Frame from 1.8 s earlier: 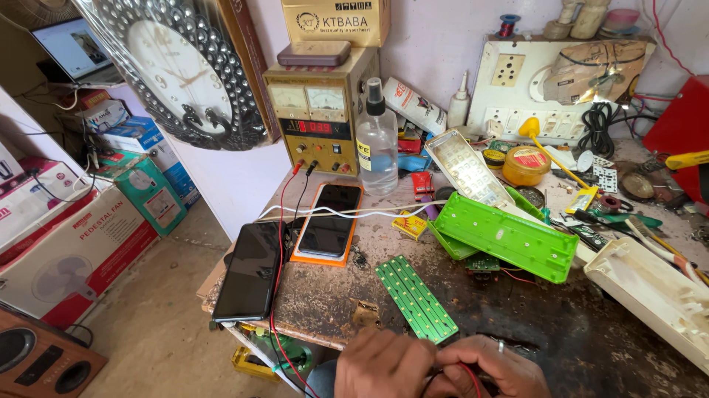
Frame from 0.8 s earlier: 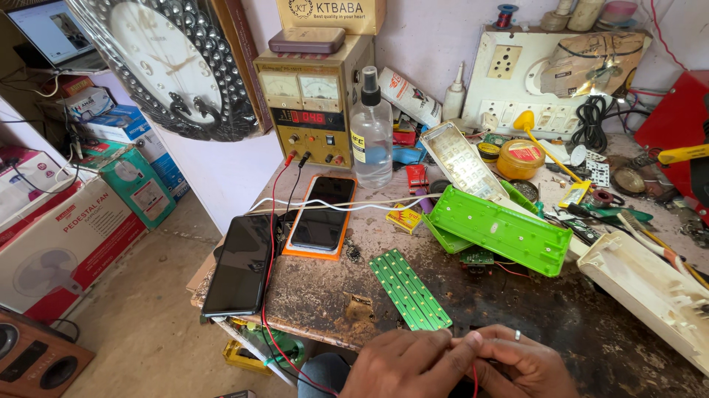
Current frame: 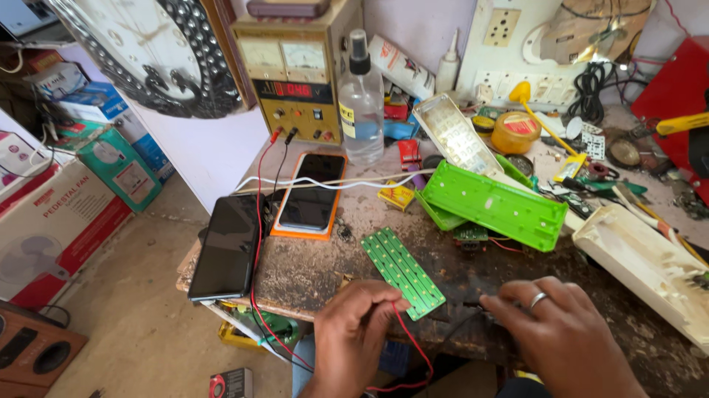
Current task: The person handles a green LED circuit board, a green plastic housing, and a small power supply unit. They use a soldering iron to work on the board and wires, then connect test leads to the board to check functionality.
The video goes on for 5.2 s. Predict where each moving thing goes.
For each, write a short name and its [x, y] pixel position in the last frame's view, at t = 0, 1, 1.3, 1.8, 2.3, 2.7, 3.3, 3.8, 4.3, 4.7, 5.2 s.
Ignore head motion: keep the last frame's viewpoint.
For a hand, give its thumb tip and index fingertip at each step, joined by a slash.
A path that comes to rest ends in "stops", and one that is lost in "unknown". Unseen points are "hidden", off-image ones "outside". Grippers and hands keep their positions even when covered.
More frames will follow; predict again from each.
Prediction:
green LED circuit board: [403, 273] [403, 273] [403, 273] [403, 273] [403, 273] [403, 273] [403, 273] [403, 273] [403, 273] [402, 286] [483, 237]
red test lead: [257, 312] [260, 314] [259, 313] [261, 311] [255, 308] [253, 305] [252, 305] [253, 313] [261, 290] stops
left hand: [395, 301]/[394, 295] [402, 326]/[409, 323] [403, 327]/[410, 324] [403, 340]/[412, 333] [407, 354]/[417, 338] [415, 366]/[415, 338] [417, 343]/[415, 332] [415, 356]/[413, 335] [328, 313]/[354, 282] [382, 275]/[356, 231] [443, 236]/[443, 199]
right hand: [515, 328]/[485, 296] [460, 323]/[461, 300] [458, 324]/[456, 301] [452, 322]/[452, 300] [450, 312]/[448, 298] [448, 308]/[447, 295] [447, 309]/[444, 297] [454, 305]/[451, 291] [415, 311]/[424, 275] [419, 324]/[423, 261] [490, 294]/[542, 263]

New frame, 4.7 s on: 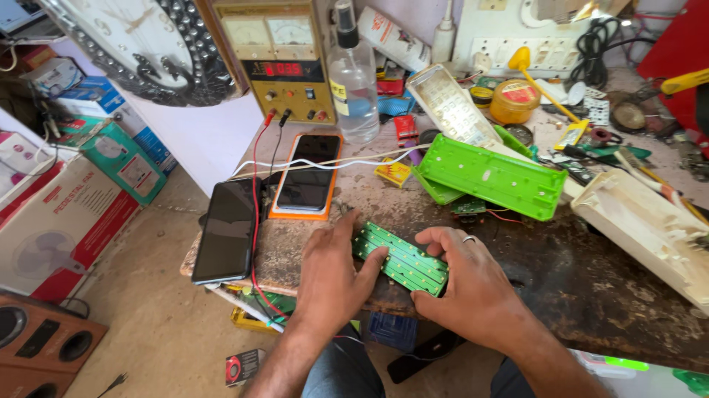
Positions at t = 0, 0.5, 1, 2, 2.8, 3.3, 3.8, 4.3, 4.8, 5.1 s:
green LED circuit board: [401, 259] [478, 206] [494, 205] [396, 227] stops
cream folding lamp body: [645, 230] [645, 230] [645, 230] [645, 230] [639, 216] [645, 208] [692, 221] [653, 244] [672, 258] outside
shallow green plastic cover: [492, 176] [492, 176] [492, 176] [492, 176] [533, 158] [429, 130] [471, 167] [445, 171] stops
left hand: [382, 250]/[354, 208] [439, 208]/[439, 170] [463, 205]/[468, 165] [402, 155]/[392, 138] [515, 204]/[540, 124] [442, 89]/[447, 106] [474, 199]/[476, 146] [439, 22]/[425, 9] [419, 46]/[415, 40] [419, 101]/[424, 97]
right hand: [420, 295]/[422, 235] [489, 263]/[539, 229] [489, 268]/[546, 238] [508, 248]/[520, 247] [610, 256]/[669, 186] [616, 248]/[687, 184] [667, 237]/outside [631, 266]/[641, 196] [627, 268]/[640, 207] outside

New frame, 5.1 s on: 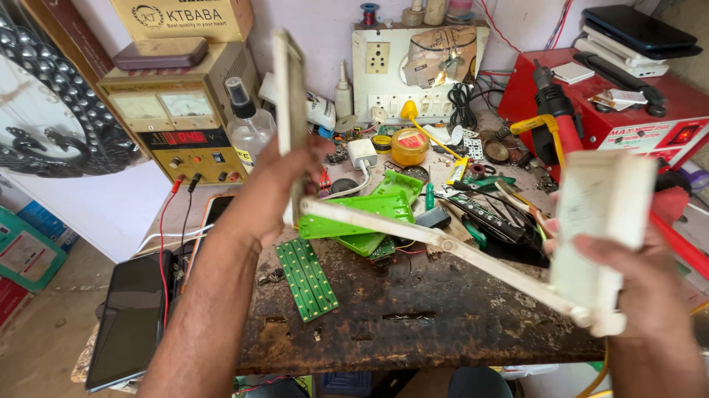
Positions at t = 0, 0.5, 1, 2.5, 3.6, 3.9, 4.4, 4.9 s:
cream folding lamp body: [598, 232] [682, 195] [625, 154] [486, 247] [498, 242] [495, 238] [486, 244] [505, 240]
shallow green plastic cover: [354, 214] [354, 214] [354, 214] [354, 214] [357, 213] [374, 181] [385, 187] [388, 194]
left hand: [315, 158]/[322, 152] [416, 345]/[420, 242] [419, 271]/[410, 243] [489, 263]/[424, 199] [332, 251]/[313, 191] [323, 158]/[319, 150] [324, 146]/[346, 138] [336, 180]/[340, 164]
right hand: [581, 241]/[575, 199] [692, 130]/[679, 102] [693, 118]/[685, 116] [492, 235]/[456, 234] [532, 227]/[485, 202] [532, 227]/[481, 203] [506, 228]/[469, 219] [543, 230]/[489, 200]

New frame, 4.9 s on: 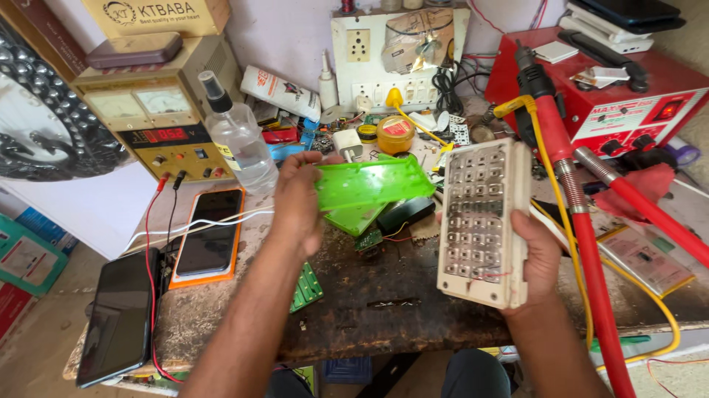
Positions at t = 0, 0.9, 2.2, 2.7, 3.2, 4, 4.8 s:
cream folding lamp body: [485, 224] [448, 194] [412, 205] [423, 204] [425, 207] [456, 193] [457, 188]
shallow green plastic cover: [371, 182] [419, 207] [371, 206] [389, 210] [393, 212] [419, 200] [425, 193]
left hand: [317, 170]/[321, 154] [425, 194]/[410, 150] [377, 174]/[384, 163] [394, 173]/[373, 131] [397, 176]/[365, 133] [440, 239]/[401, 154] [436, 241]/[406, 155]
right hand: [522, 213]/[470, 185] [432, 209]/[441, 137] [394, 242]/[431, 145] [433, 192]/[422, 161] [423, 202]/[423, 165] [447, 206]/[444, 158] [449, 197]/[440, 163]

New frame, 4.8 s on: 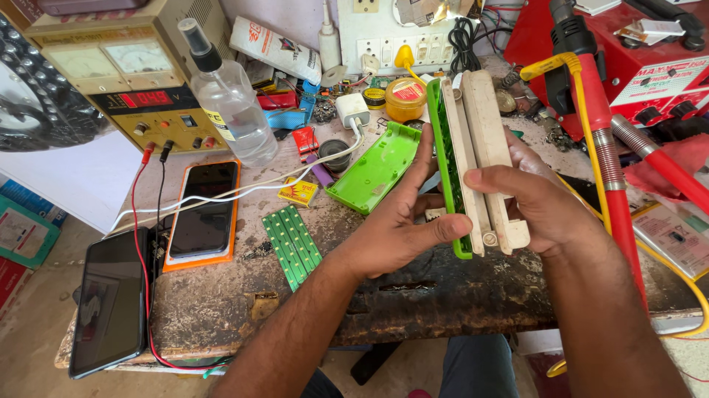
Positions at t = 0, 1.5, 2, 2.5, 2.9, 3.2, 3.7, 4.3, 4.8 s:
cream folding lamp body: [484, 164] [456, 148] [458, 139] [455, 147] [455, 147] [481, 146] [450, 157] [419, 150] [388, 133]
shallow green plastic cover: [449, 169] [427, 158] [424, 155] [427, 158] [426, 158] [445, 153] [418, 161] [386, 75] hidden
left hand: [463, 224]/[427, 125] [445, 199]/[404, 126] [440, 193]/[401, 124] [442, 197]/[404, 122] [445, 202]/[402, 121] [450, 203]/[417, 127] [446, 162]/[420, 106] [410, 117]/[400, 80] [341, 115]/[363, 91]
right hand: [474, 174]/[461, 134] [447, 158]/[435, 115] [449, 152]/[436, 115] [444, 160]/[433, 117] [448, 160]/[435, 117] [471, 160]/[449, 129] [436, 201]/[471, 88] [463, 197]/[510, 93] [428, 93]/[404, 102]

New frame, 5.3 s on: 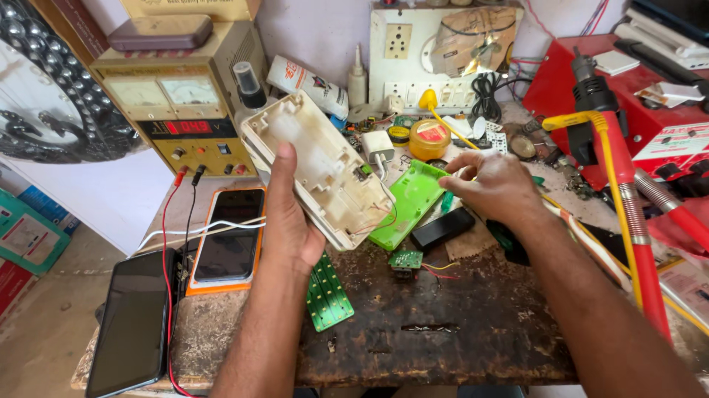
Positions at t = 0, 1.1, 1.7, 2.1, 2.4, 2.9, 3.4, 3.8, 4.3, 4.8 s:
cream folding lamp body: [319, 168] [312, 172] [308, 171] [314, 174] [310, 174] [324, 184] [337, 191] [330, 185] [370, 199] [360, 211]
deep green plastic cover: [408, 203] [409, 204] [408, 215] [398, 223] [398, 223] [398, 223] [398, 223] [400, 219] [521, 107] [399, 198]
small charging circuit board: [405, 261] [443, 270] stops
black rectangular battery: [443, 228] [447, 232] [458, 226] [458, 226] [458, 226] [458, 226] [458, 226] [458, 226] [458, 226] hidden
left hand: [282, 150]/[305, 132] [263, 160]/[302, 136] [261, 160]/[299, 134] [269, 157]/[303, 132] [266, 156]/[299, 134] [272, 152]/[316, 136] [288, 154]/[336, 143] [268, 153]/[318, 137] [322, 160]/[367, 156] [348, 167]/[370, 156]
right hand: [445, 186]/[454, 179] [429, 246]/[438, 226] [421, 274]/[423, 255] [403, 242]/[408, 226] [432, 276]/[430, 269] [450, 328]/[437, 320] [419, 171]/[416, 158] [412, 273]/[415, 253] [590, 36]/[557, 46] [365, 139]/[369, 125]

